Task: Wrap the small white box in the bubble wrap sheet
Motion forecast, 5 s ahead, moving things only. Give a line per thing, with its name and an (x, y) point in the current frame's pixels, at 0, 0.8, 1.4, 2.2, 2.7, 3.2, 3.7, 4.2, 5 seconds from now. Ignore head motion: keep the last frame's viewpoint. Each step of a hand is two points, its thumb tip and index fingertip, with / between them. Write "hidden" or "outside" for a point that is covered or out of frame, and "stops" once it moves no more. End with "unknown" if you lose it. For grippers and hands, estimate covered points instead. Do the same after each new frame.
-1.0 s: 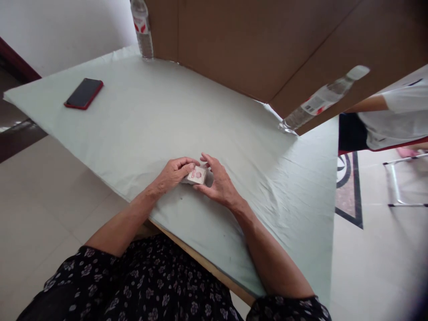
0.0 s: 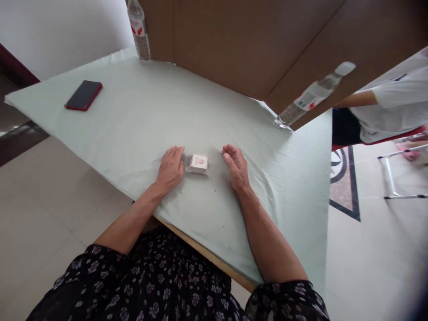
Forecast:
bubble wrap sheet: (197, 165) (197, 165) (197, 165) (197, 165) (197, 165) (198, 165) (197, 164) (199, 164) (204, 157)
left hand: (180, 162)/(184, 149) (163, 183)/(158, 166) (161, 186)/(156, 168) (158, 188)/(159, 177) (185, 162)/(187, 146) (194, 172)/(194, 149) (194, 171)/(195, 149) (197, 169)/(195, 150) (196, 168)/(200, 155)
right hand: (223, 155)/(223, 145) (238, 153)/(241, 146) (211, 173)/(216, 161) (172, 237)/(164, 216) (210, 188)/(208, 175) (197, 172)/(200, 146) (204, 166)/(200, 162) (203, 154)/(199, 157) (224, 125)/(218, 132)

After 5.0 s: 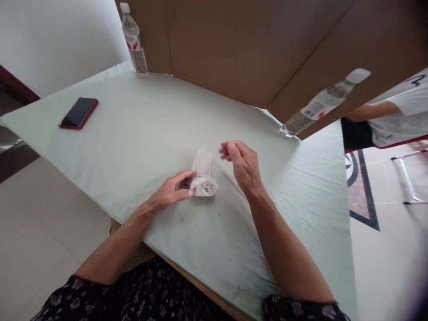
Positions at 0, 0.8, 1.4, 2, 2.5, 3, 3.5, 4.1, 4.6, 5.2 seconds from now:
small white box with red print: (203, 187) (202, 192) (202, 192) (202, 192) (202, 192) (202, 192) (207, 185) (255, 182) stops
bubble wrap sheet: (203, 177) (199, 176) (204, 175) (209, 171) (201, 171) (200, 179) (199, 184) stops
left hand: (195, 192)/(199, 173) (182, 180)/(194, 167) (181, 177)/(190, 161) (181, 175)/(182, 178) (173, 172)/(174, 165) (189, 195)/(189, 181) (193, 210)/(192, 175) (191, 205)/(191, 174) (177, 197)/(179, 181) (184, 198)/(188, 185)
right hand: (223, 143)/(217, 149) (204, 172)/(204, 174) (217, 165)/(215, 167) (225, 163)/(225, 170) (229, 163)/(233, 154) (220, 216)/(211, 206) (207, 188)/(205, 172) (209, 191)/(208, 171) (194, 198)/(199, 175) (225, 183)/(229, 167)

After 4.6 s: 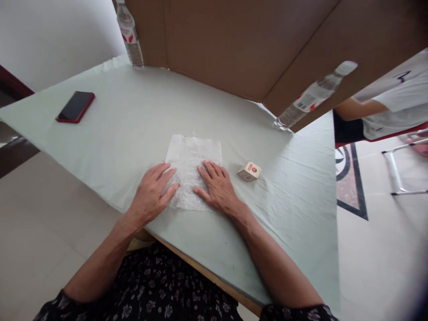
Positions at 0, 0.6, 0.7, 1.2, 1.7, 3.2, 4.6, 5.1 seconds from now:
small white box with red print: (250, 171) (249, 171) (248, 171) (198, 171) (193, 172) (193, 173) hidden hidden
bubble wrap sheet: (193, 171) (195, 173) (195, 173) (193, 173) (193, 173) (193, 161) stops
left hand: (176, 187)/(177, 172) (183, 189)/(187, 176) (182, 189)/(185, 172) (182, 191)/(181, 162) (182, 192)/(182, 163) (190, 170)/(186, 174) (180, 168)/(180, 165) (172, 170)/(163, 162)
right hand: (192, 189)/(197, 168) (222, 174)/(225, 159) (237, 172)/(243, 158) (198, 178)/(195, 160) (195, 180)/(190, 163) (198, 169)/(202, 171) (193, 176)/(190, 175) (193, 174)/(188, 174)

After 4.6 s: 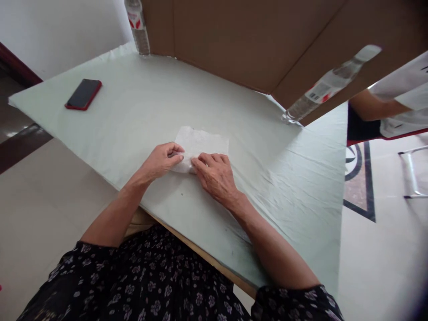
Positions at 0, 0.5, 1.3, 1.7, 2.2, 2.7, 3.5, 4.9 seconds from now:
bubble wrap sheet: (199, 150) (197, 148) (201, 145) (207, 147) (211, 153) (212, 155) (210, 153) (203, 151)
left hand: (186, 156)/(185, 154) (177, 158)/(168, 152) (184, 161)/(182, 159) (193, 157)/(190, 156) (196, 161)/(198, 161) (199, 163)/(200, 162) (199, 164)/(199, 165) (200, 165)/(206, 148)
right hand: (198, 165)/(195, 164) (198, 163)/(193, 163) (192, 164)/(191, 160) (195, 170)/(194, 146) (219, 165)/(216, 152) (218, 160)/(230, 148) (216, 163)/(228, 143) (216, 159)/(213, 139)

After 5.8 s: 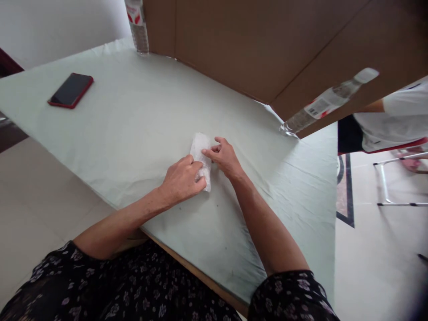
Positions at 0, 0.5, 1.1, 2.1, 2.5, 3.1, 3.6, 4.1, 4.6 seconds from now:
bubble wrap sheet: (201, 160) (204, 161) (205, 181) (199, 180) (200, 176) (197, 176) (196, 177) stops
left hand: (199, 176)/(200, 171) (199, 176)/(198, 170) (198, 177)/(198, 171) (196, 171)/(190, 176) (199, 178)/(197, 153) (197, 177)/(197, 153) (198, 172)/(198, 158) (197, 166)/(198, 171) (196, 166)/(197, 170)
right hand: (202, 150)/(211, 138) (202, 153)/(201, 153) (206, 178)/(198, 178) (201, 183)/(199, 167) (200, 179)/(202, 159) (203, 162)/(202, 162) (201, 165)/(201, 167) (201, 172)/(196, 173) (196, 190)/(203, 158)

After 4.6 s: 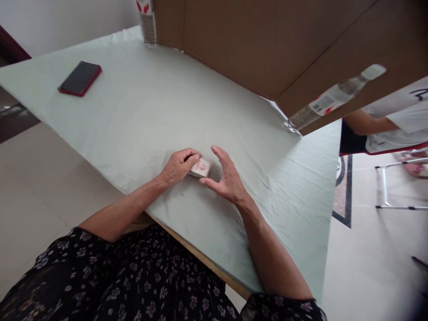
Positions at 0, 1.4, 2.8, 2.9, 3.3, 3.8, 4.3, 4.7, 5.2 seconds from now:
small white box with red print: (201, 168) (204, 164) (204, 164) (204, 164) (195, 154) (194, 150) (192, 149) (192, 149) (195, 158)
bubble wrap sheet: (200, 169) (203, 166) (203, 166) (203, 166) (195, 156) (194, 153) (192, 151) (192, 152) (196, 152)
left hand: (200, 155)/(201, 160) (144, 158)/(134, 143) (195, 178)/(204, 147) (199, 179)/(213, 150) (189, 165)/(204, 136) (187, 160)/(197, 133) (187, 158)/(198, 133) (188, 159)/(198, 132) (196, 161)/(201, 135)
right hand: (199, 178)/(207, 148) (221, 164)/(224, 153) (211, 177)/(218, 151) (208, 180)/(218, 151) (200, 166)/(205, 142) (203, 159)/(203, 144) (196, 153)/(194, 153) (197, 145)/(195, 150) (206, 135)/(203, 139)

